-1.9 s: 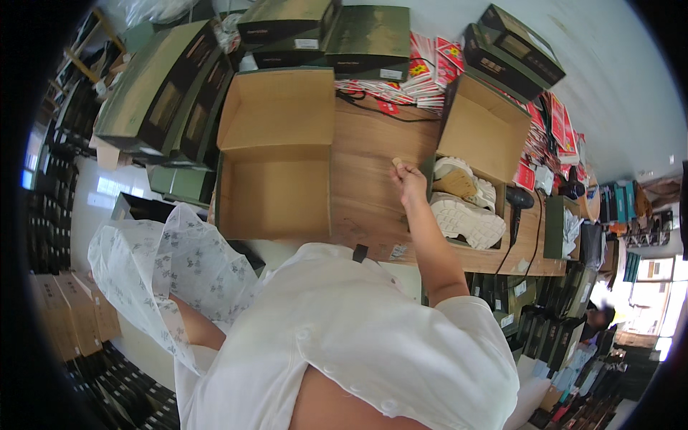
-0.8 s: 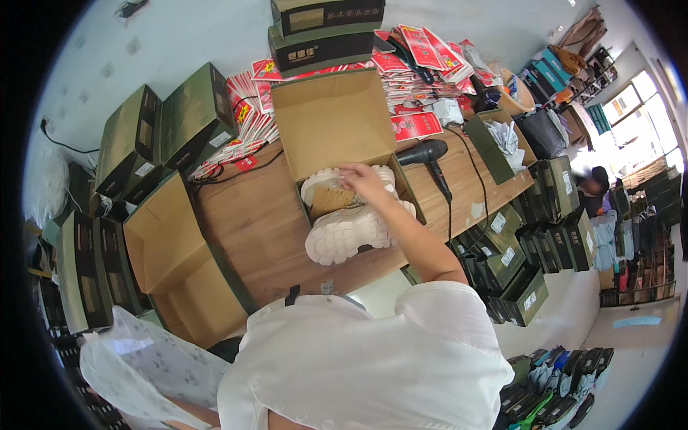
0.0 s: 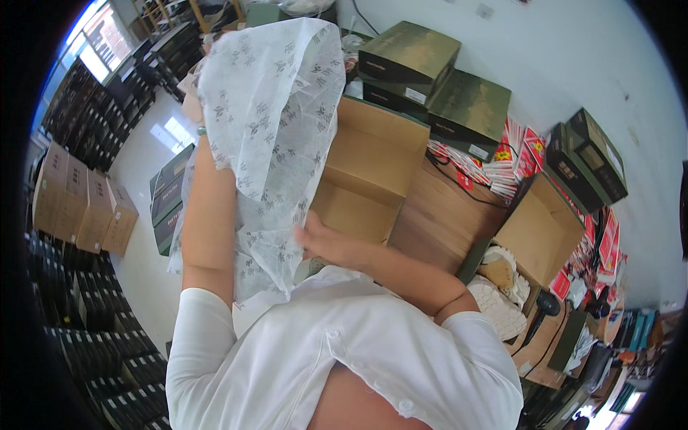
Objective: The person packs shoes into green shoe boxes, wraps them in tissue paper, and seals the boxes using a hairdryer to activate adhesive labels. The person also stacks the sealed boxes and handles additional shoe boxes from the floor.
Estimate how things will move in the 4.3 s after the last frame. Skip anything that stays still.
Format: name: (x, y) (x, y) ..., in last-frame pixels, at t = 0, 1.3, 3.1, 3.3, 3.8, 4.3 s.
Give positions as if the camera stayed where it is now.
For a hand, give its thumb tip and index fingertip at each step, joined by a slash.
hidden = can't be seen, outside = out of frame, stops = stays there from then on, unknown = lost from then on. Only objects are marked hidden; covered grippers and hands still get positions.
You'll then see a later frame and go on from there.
green shoe box with hinged lid: (363, 183) (346, 196) (353, 200) stops
patterned white tissue paper: (274, 140) (375, 182) (351, 178) stops
left hand: (208, 50)/(243, 44) (362, 160)/(343, 132) (301, 221)/(317, 198) (310, 231)/(331, 207) (297, 250)/(323, 213) (314, 242)/(326, 212)
right hand: (302, 214)/(284, 231) (373, 245)/(383, 237) (363, 248)/(366, 218) (356, 251)/(352, 218) (351, 272)/(358, 229) (349, 263)/(355, 229)

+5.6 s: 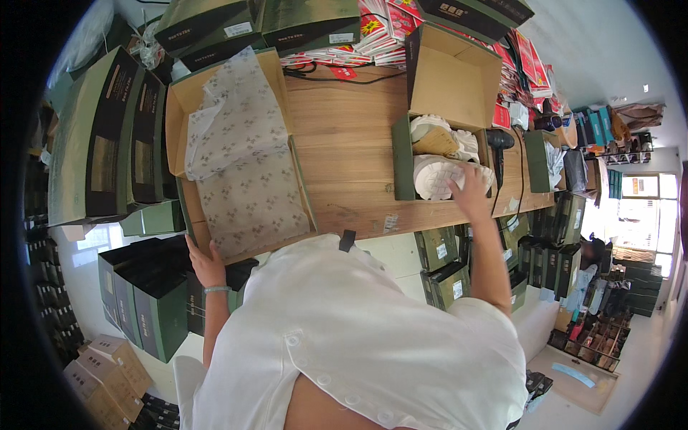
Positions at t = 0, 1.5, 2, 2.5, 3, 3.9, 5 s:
beige chunky sneaker: (449, 180) (435, 169) (262, 262) (255, 267) (242, 224) (263, 223) (273, 224)
beige chunky sneaker: (443, 140) (443, 140) (443, 140) (443, 140) (443, 140) (443, 140) (438, 161)
left hand: (213, 244)/(187, 234) (223, 246)/(199, 237) (221, 241)/(191, 230) (222, 211)/(204, 185) (233, 239)/(237, 222) (233, 256)/(224, 244) (242, 246)/(229, 234)
right hand: (451, 183)/(464, 163) (462, 195)/(474, 164) (298, 254)/(262, 229) (292, 255)/(256, 232) (272, 233)/(259, 193) (272, 243)/(262, 211) (430, 185)/(449, 142)

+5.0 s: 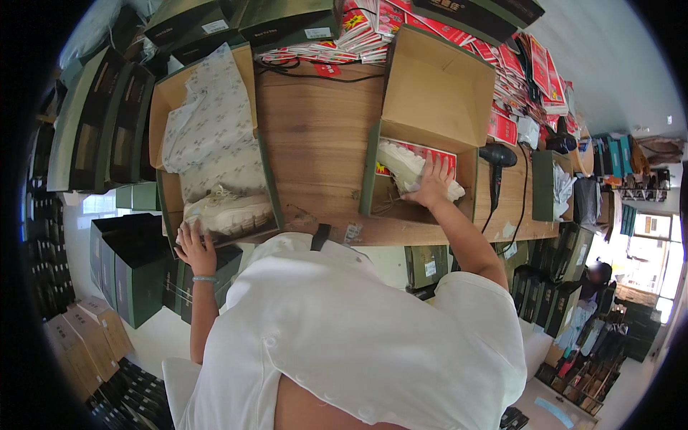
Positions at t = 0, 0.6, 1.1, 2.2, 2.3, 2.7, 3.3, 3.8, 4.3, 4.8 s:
beige chunky sneaker: (417, 172) (424, 138) (190, 180) (215, 176) stops
red insole packet: (425, 159) (425, 159) (425, 159) (425, 159) (425, 159) (425, 159) (417, 164) (390, 147) (186, 196) (218, 246)
small printed card: (443, 195) (443, 195) (443, 195) (443, 195) (443, 195) (444, 194) (444, 191) (446, 187) (333, 207) (263, 220)
left hand: (206, 234)/(196, 221) (207, 232)/(203, 226) (212, 230)/(206, 229) (201, 229)/(200, 227) (200, 227)/(198, 226) (197, 228)/(195, 228) (197, 224)/(196, 222) (205, 225)/(200, 218) (168, 221)/(163, 214) (193, 264)/(187, 252)
right hand: (407, 197)/(433, 151) (426, 167)/(460, 140) (206, 194)/(195, 156) (279, 164)/(282, 149) (386, 155)/(390, 151) (437, 186)/(441, 197) (444, 170)/(440, 169) (433, 156)/(443, 152) (233, 180)/(241, 168) (280, 231)/(286, 221)

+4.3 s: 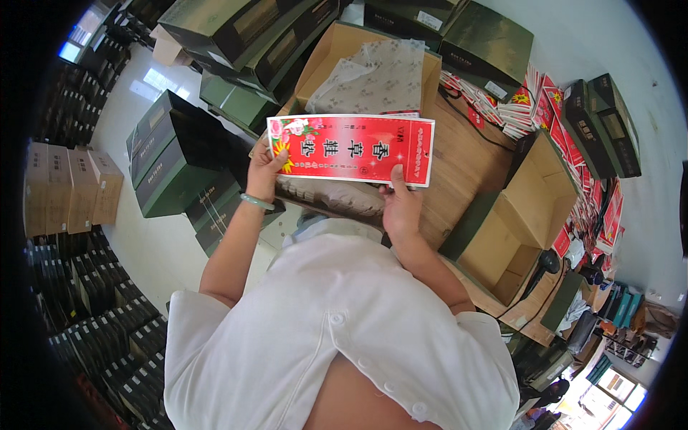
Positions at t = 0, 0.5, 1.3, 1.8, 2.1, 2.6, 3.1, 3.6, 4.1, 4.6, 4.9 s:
patterned white tissue paper: (374, 81) (374, 81) (374, 81) (374, 81) (374, 81) (374, 88) (385, 103) (365, 154) (351, 158) (342, 164) (341, 166)
red insole packet: (350, 149) (331, 206) (335, 212) (321, 205) (321, 205) (321, 205) (321, 205) (321, 205) (321, 205) (321, 205) hidden
small printed card: (455, 239) (378, 211) (369, 206) (344, 165) (330, 159) (330, 159) (330, 159) hidden hidden hidden hidden
left hand: (286, 151)/(281, 141) (273, 203)/(275, 189) (291, 202)/(292, 202) (291, 186)/(292, 177) (295, 186)/(295, 177) (313, 103)/(308, 96) (327, 103)/(317, 103) (291, 144)/(293, 142) (282, 137)/(285, 139) (285, 157)/(281, 126) (288, 180)/(269, 154)
right hand: (398, 166)/(402, 159) (383, 227)/(391, 221) (383, 210)/(385, 213) (363, 168)/(359, 170) (386, 126)/(402, 114) (402, 106)/(425, 105) (414, 125)/(435, 115) (380, 207)/(389, 197) (377, 230)/(371, 219) stops

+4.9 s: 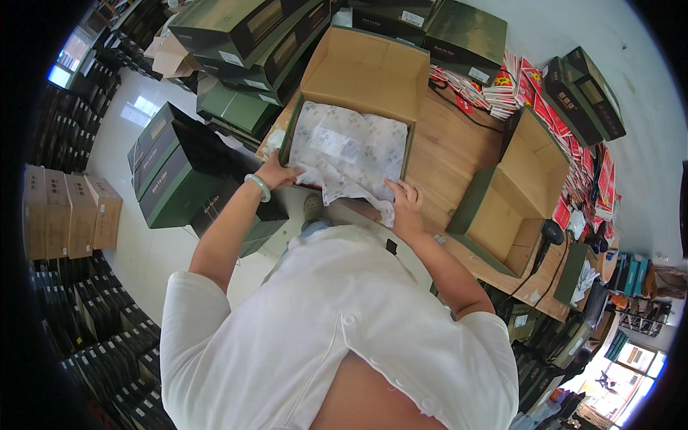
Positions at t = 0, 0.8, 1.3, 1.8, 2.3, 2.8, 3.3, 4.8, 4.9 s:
green shoe box with hinged lid: (355, 116) (355, 116) (355, 116) (355, 116) (363, 121) (381, 139) (374, 139) (310, 84) (310, 84)
green shoe box with barcode label: (513, 193) (513, 193) (513, 193) (513, 193) (513, 193) (513, 193) (513, 193) (499, 195) (498, 195)
left hand: (298, 171)/(277, 151) (307, 197)/(309, 184) (306, 199)/(293, 187) (303, 204)/(295, 193) (288, 178)/(286, 161) (275, 140)/(293, 152) (325, 144)/(313, 130) (433, 223)/(424, 217) (432, 224)/(422, 215)
right hand: (387, 209)/(379, 199) (357, 213)/(357, 201) (349, 205)/(364, 205) (364, 211)/(375, 210) (423, 120)/(424, 127) (451, 149)/(454, 136) (416, 176)/(431, 178) (539, 204)/(539, 211) (535, 203)/(535, 210)

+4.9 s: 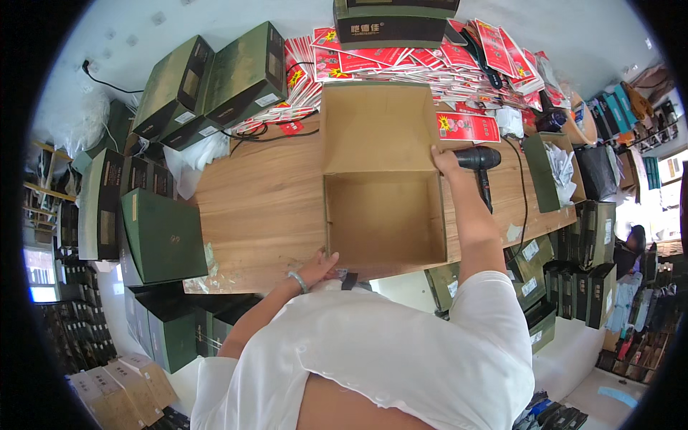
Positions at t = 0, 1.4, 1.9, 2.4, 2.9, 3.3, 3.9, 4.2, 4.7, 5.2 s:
green shoe box with barcode label: (382, 177) (285, 194) (300, 195) (306, 195) (303, 194) (302, 196) (303, 195) (302, 190) (309, 183) (292, 178)
black hair dryer: (479, 161) (479, 161) (479, 161) (471, 155) (459, 159) (440, 169) (425, 169) (418, 172) (423, 192) (416, 197)
left hand: (328, 259)/(323, 253) (235, 184)/(237, 160) (298, 264)/(274, 193) (305, 258)/(298, 205) (307, 251)/(302, 201) (312, 249)/(303, 198) (315, 249)/(298, 196) (311, 246)/(292, 191) (305, 242)/(285, 188) (287, 233)/(269, 183)
right hand: (430, 149)/(439, 153) (273, 292)/(271, 254) (459, 198)/(477, 190) (467, 182)/(465, 183) (466, 199)/(465, 207) (454, 220)/(450, 216) (436, 221)/(442, 209) (434, 225)/(442, 208) (430, 241)/(440, 218) (426, 244)/(436, 230)

